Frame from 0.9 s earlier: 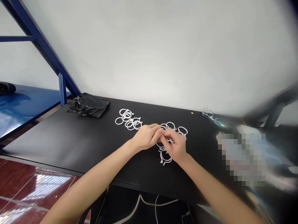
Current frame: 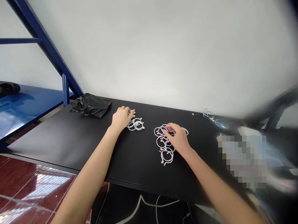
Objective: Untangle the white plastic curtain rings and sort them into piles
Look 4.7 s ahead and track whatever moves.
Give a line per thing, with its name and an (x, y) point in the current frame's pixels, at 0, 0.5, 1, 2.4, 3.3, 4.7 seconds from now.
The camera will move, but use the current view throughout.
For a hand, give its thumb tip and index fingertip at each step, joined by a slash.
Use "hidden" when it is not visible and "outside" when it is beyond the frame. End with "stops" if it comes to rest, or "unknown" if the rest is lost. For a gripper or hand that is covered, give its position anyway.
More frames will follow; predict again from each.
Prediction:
white plastic curtain ring: (164, 130) (166, 129) (162, 126) (137, 118) (137, 118) hidden
left hand: (134, 111)/(130, 115) (156, 120)/(154, 116) (163, 130)/(167, 117) (140, 114)/(140, 109) (162, 134)/(164, 127) (156, 122)/(158, 116)
right hand: (165, 130)/(165, 130) (168, 125)/(169, 126) (167, 127)/(166, 123) (164, 131)/(164, 131) (165, 128)/(163, 131) (168, 127)/(165, 128)

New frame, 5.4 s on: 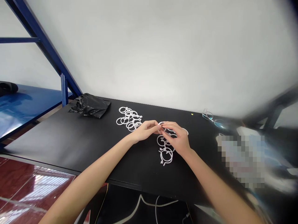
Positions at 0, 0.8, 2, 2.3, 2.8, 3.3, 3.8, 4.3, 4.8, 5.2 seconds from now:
white plastic curtain ring: (161, 126) (152, 123) hidden hidden hidden hidden hidden hidden hidden hidden
white plastic curtain ring: hidden (166, 123) (157, 128) (157, 127) (137, 117) hidden hidden hidden hidden hidden
white plastic curtain ring: hidden hidden hidden hidden (162, 131) (159, 130) (157, 127) (157, 129) (145, 123) (144, 122)
left hand: (163, 125)/(161, 131) (154, 116)/(157, 120) (158, 124)/(157, 133) (158, 124)/(156, 132) (142, 115)/(140, 116) (159, 128)/(160, 127) (161, 132)/(162, 124) (162, 132)/(162, 129) (147, 124)/(149, 122) (163, 133)/(166, 126)
right hand: (164, 130)/(161, 129) (167, 126)/(166, 128) (161, 132)/(157, 132) (161, 130)/(159, 130) (167, 129)/(162, 128) (166, 130)/(163, 130) (164, 128)/(161, 127) (163, 129)/(162, 130) (174, 128)/(171, 125) (169, 126)/(169, 125)

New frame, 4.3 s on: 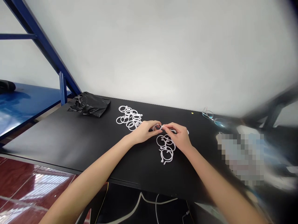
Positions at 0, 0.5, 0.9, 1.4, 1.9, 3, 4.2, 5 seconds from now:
white plastic curtain ring: (157, 128) (145, 122) stops
white plastic curtain ring: hidden (171, 127) (168, 128) (161, 124) (160, 127) (136, 114) hidden hidden
white plastic curtain ring: hidden hidden hidden hidden hidden (175, 128) (159, 131) hidden
white plastic curtain ring: hidden hidden hidden hidden hidden (180, 138) hidden (186, 143)
left hand: (162, 131)/(162, 128) (147, 123)/(149, 121) (163, 132)/(166, 125) (164, 128)/(157, 132) (161, 126)/(156, 135) (138, 110)/(137, 112) (157, 126)/(158, 133) (140, 111)/(138, 115)
right hand: (164, 127)/(162, 128) (174, 127)/(171, 124) (169, 125)/(169, 124) (166, 125)/(165, 123) (160, 131)/(157, 131) (177, 126)/(177, 126) (160, 134)/(158, 137) (180, 133)/(174, 131)

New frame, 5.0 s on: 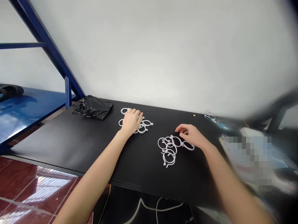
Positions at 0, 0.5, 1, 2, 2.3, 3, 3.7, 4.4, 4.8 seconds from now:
white plastic curtain ring: (189, 146) (197, 150) (181, 128) (163, 129) (138, 114) hidden hidden hidden hidden
white plastic curtain ring: (176, 141) (176, 141) (176, 141) (176, 141) (176, 141) (177, 140) (167, 131) (166, 134) (163, 131)
left hand: (142, 113)/(140, 117) (161, 126)/(161, 128) (165, 129)/(167, 127) (167, 135)/(168, 127) (141, 115)/(142, 113) (162, 130)/(162, 128) (170, 139)/(170, 122) (168, 142)/(171, 124) (164, 138)/(167, 122)
right hand: (182, 135)/(176, 133) (187, 139)/(183, 137) (181, 125)/(181, 123) (169, 128)/(167, 127) (170, 128)/(170, 128) (177, 136)/(177, 138) (170, 127)/(169, 126) (169, 129)/(171, 131) (169, 127)/(169, 128)

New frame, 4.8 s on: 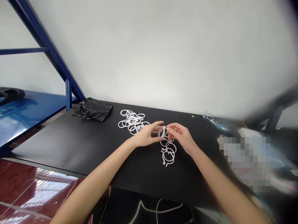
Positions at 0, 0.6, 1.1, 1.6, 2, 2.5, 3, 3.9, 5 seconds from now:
white plastic curtain ring: (162, 133) (137, 120) hidden hidden hidden hidden hidden hidden hidden
white plastic curtain ring: hidden (171, 137) (169, 137) (167, 132) (160, 132) (164, 131) (163, 133) hidden hidden
white plastic curtain ring: hidden hidden hidden hidden hidden hidden hidden (161, 139) (161, 126)
white plastic curtain ring: hidden hidden hidden hidden hidden hidden hidden (162, 144) (159, 136)
left hand: (163, 139)/(166, 123) (138, 119)/(137, 116) (163, 139)/(163, 139) (169, 139)/(169, 126) (168, 138)/(166, 130) (168, 138)/(168, 129) (167, 138)/(167, 133) (159, 136)/(158, 135) (157, 124)/(161, 123)
right hand: (167, 128)/(167, 129) (172, 133)/(172, 136) (171, 134)/(171, 137) (166, 130)/(167, 131) (163, 133)/(163, 134) (166, 131)/(166, 128) (166, 132)/(164, 133) (162, 135)/(164, 139) (163, 134)/(164, 129)

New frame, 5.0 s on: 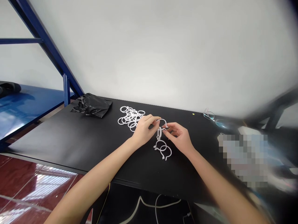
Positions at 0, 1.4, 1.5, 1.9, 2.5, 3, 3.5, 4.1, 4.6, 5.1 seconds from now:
white plastic curtain ring: (162, 123) (161, 128) (158, 127) (149, 122) hidden hidden hidden hidden hidden hidden
white plastic curtain ring: (159, 133) hidden hidden (155, 137) (159, 133) (160, 127) (161, 137) (143, 119) hidden hidden
white plastic curtain ring: (161, 146) (161, 146) (161, 146) (161, 146) (161, 146) (161, 146) (161, 142) (160, 140) (165, 133) (161, 134)
left hand: (158, 122)/(161, 120) (163, 126)/(161, 131) (161, 125)/(159, 133) (153, 116)/(150, 120) (162, 127)/(160, 125) (164, 124)/(165, 125) (160, 134)/(159, 138) (146, 119)/(142, 119) (170, 135)/(170, 129) (163, 134)/(163, 134)
right hand: (164, 131)/(165, 127) (162, 133)/(160, 133) (161, 134)/(159, 135) (161, 133)/(161, 129) (161, 132)/(161, 133) (163, 130)/(162, 130) (163, 140)/(160, 141) (162, 136)/(164, 139) (161, 131)/(163, 135) (166, 132)/(163, 133)

